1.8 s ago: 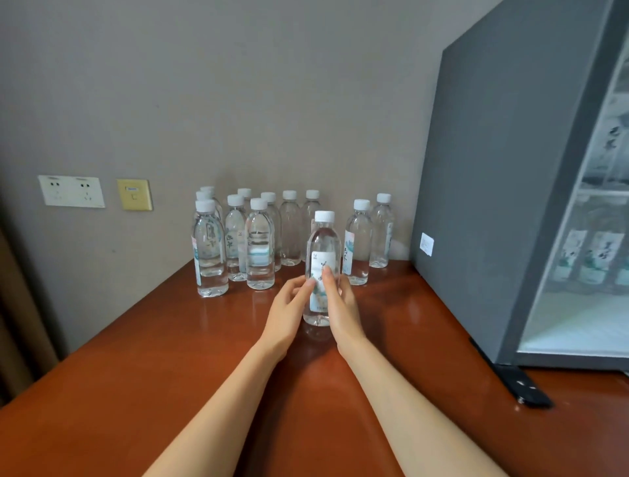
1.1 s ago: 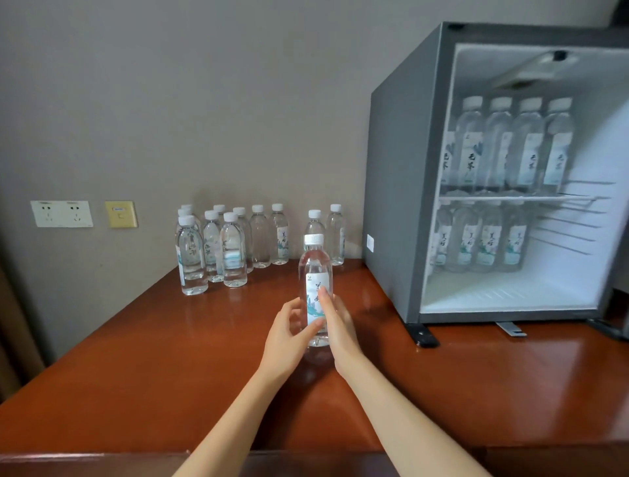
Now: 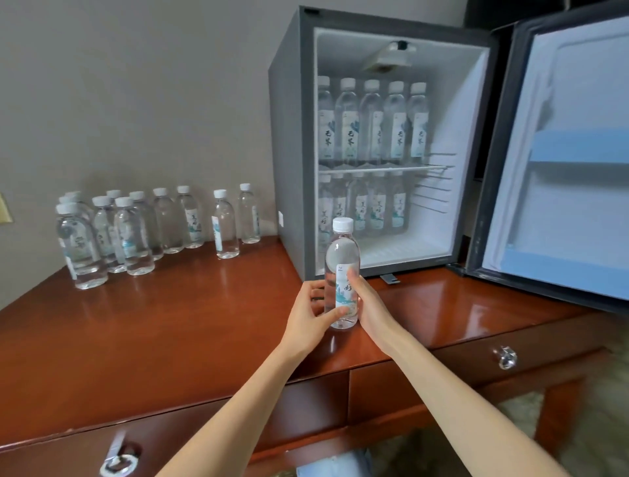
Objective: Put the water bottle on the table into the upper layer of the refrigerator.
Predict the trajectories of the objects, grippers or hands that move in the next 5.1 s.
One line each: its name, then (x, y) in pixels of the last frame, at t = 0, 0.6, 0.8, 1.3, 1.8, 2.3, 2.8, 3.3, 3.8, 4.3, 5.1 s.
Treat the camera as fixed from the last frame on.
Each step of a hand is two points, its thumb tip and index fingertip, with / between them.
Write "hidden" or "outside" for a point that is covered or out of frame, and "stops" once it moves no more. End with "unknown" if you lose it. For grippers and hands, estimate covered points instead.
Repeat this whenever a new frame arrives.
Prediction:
clear water bottle with white cap: (342, 274) (400, 257) (405, 250) (414, 247) (389, 224) (381, 223) (377, 220) (366, 215) (351, 211) (348, 209) (343, 210)
left hand: (347, 310)/(332, 287) (405, 302)/(389, 271) (410, 285)/(394, 258) (374, 279)/(384, 260) (382, 268)/(375, 237) (367, 271)/(366, 236) (364, 274)/(360, 243) (367, 293)/(357, 264) (360, 287)/(360, 266) (357, 279)/(355, 251) (358, 291)/(355, 265)
right hand: (343, 267)/(326, 276) (402, 256)/(390, 260) (392, 259)/(395, 256) (407, 249)/(409, 255) (375, 238)/(398, 233) (372, 238)/(388, 229) (376, 242)/(388, 225) (362, 236)/(372, 225) (345, 228)/(361, 220) (341, 226)/(359, 218) (337, 227)/(355, 218)

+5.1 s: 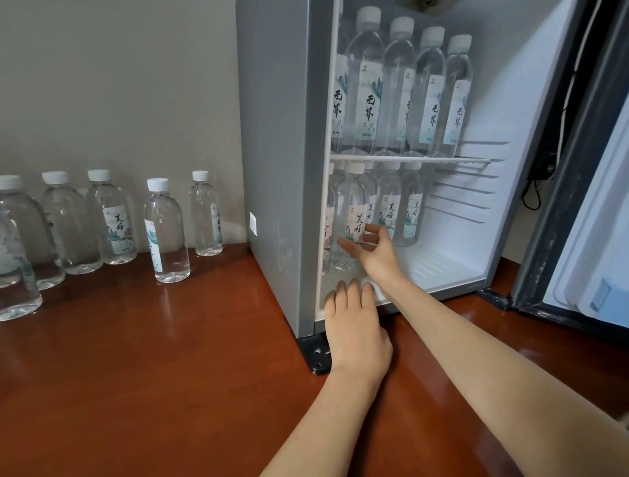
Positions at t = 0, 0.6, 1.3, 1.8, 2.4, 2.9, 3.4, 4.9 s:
left hand: (372, 339)/(365, 297) (372, 346)/(371, 302) (287, 335)/(299, 310) (165, 365)/(169, 329) outside outside outside outside
right hand: (337, 240)/(360, 227) (347, 236)/(357, 227) (329, 281)/(330, 275) (218, 322)/(216, 323) outside/(1, 358) (13, 340)/(10, 347) outside outside

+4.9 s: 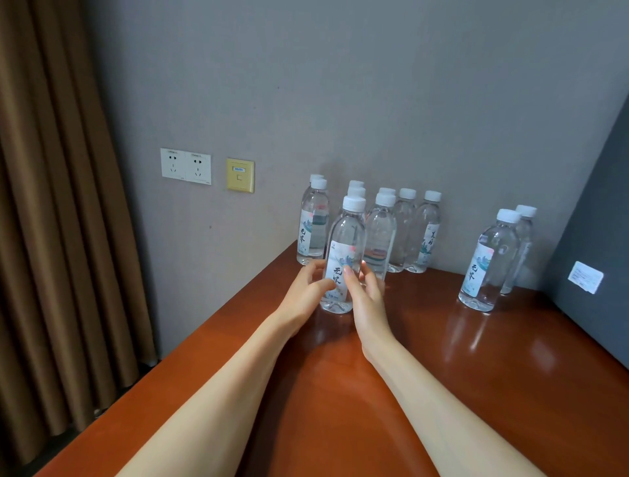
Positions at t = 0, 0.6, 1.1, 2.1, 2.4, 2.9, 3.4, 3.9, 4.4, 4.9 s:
clear water bottle with white cap: (345, 256) (359, 264) (360, 266) (462, 340) (575, 392) outside outside outside outside hidden
left hand: (336, 286)/(337, 268) (358, 277)/(352, 283) (359, 279)/(355, 284) (484, 390)/(456, 367) (626, 470)/(570, 429) outside outside outside outside unknown
right hand: (342, 265)/(350, 258) (358, 257)/(354, 258) (365, 255)/(354, 263) (483, 328)/(428, 332) (596, 369)/(523, 379) outside outside outside outside unknown

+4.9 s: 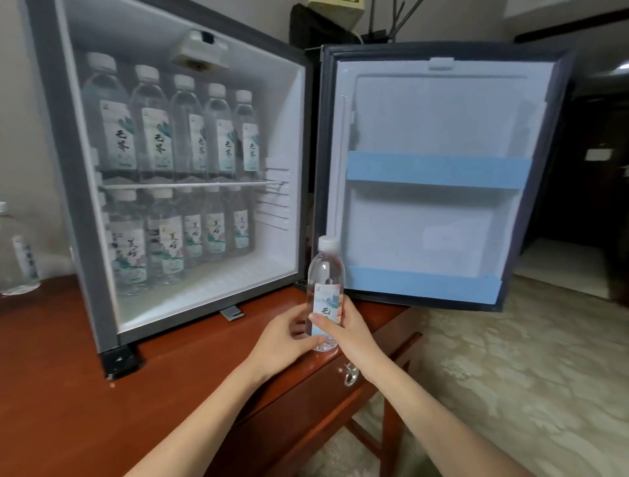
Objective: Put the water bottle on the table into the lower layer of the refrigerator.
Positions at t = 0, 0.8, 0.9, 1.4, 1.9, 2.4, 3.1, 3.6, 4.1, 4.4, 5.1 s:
clear water bottle with white cap: (325, 294) (393, 224) (394, 221) (374, 227) (388, 231) (370, 234) (367, 233) (367, 233) (367, 233) hidden hidden
left hand: (326, 339)/(325, 305) (337, 303)/(355, 262) (339, 304)/(354, 265) (332, 296)/(341, 259) (336, 295)/(342, 258) (338, 296)/(341, 258) (332, 310)/(339, 273) (275, 329)/(280, 304) (52, 380)/(76, 354) outside outside
right hand: (306, 317)/(316, 296) (368, 248)/(378, 230) (369, 247)/(380, 228) (349, 247)/(370, 223) (361, 243)/(379, 232) (351, 247)/(377, 232) (356, 270)/(385, 245) (278, 317)/(276, 298) (110, 350)/(89, 356) (32, 366)/(2, 372) outside

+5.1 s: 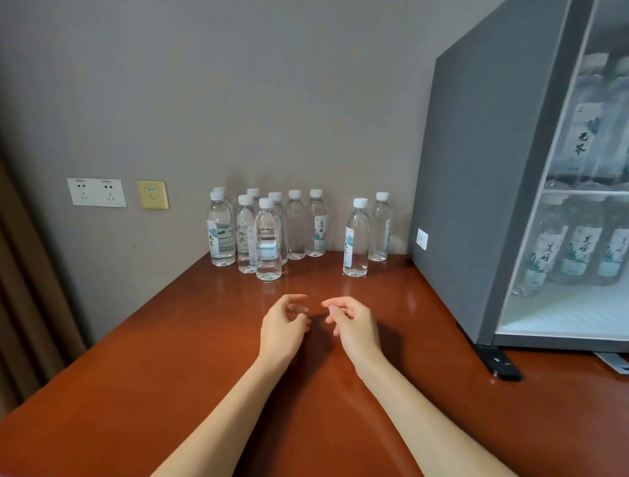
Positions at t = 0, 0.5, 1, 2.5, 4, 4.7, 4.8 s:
clear water bottle with white cap: (316, 224) (316, 224) (316, 224) (313, 243) (337, 278) (364, 291) (381, 295)
left hand: (298, 319)/(311, 300) (307, 281)/(304, 263) (316, 264)/(306, 241) (312, 275)/(306, 258) (342, 304)/(340, 289) (364, 330)/(357, 313) (372, 339)/(369, 321)
right hand: (334, 307)/(322, 306) (318, 263)/(320, 256) (319, 233)/(326, 230) (307, 246)/(310, 256) (327, 291)/(329, 282) (354, 304)/(355, 293) (374, 306)/(374, 295)

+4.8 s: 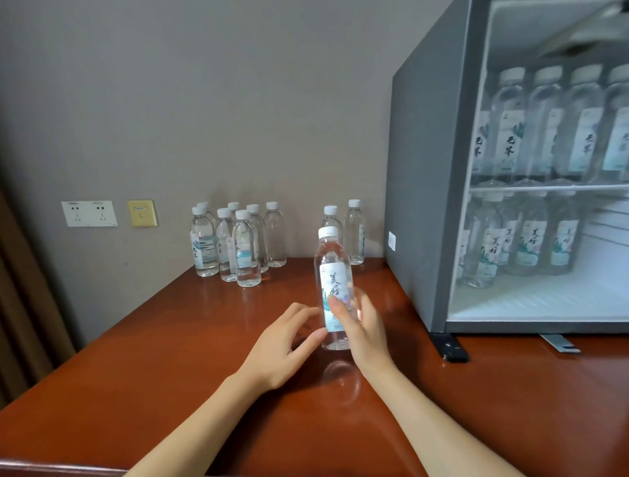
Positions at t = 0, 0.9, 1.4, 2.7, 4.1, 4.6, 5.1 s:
clear water bottle with white cap: (334, 289) (544, 286) (530, 270) (542, 260) (526, 244) (522, 240) (519, 240)
left hand: (326, 329)/(329, 315) (495, 337)/(515, 312) (499, 336)/(499, 310) (496, 354)/(498, 320) (495, 350)/(501, 318) stops
right hand: (327, 299)/(332, 291) (532, 304)/(542, 292) (523, 287)/(546, 268) (513, 298)/(570, 256) (501, 276)/(542, 247) (500, 268)/(539, 240) (499, 270)/(540, 236)

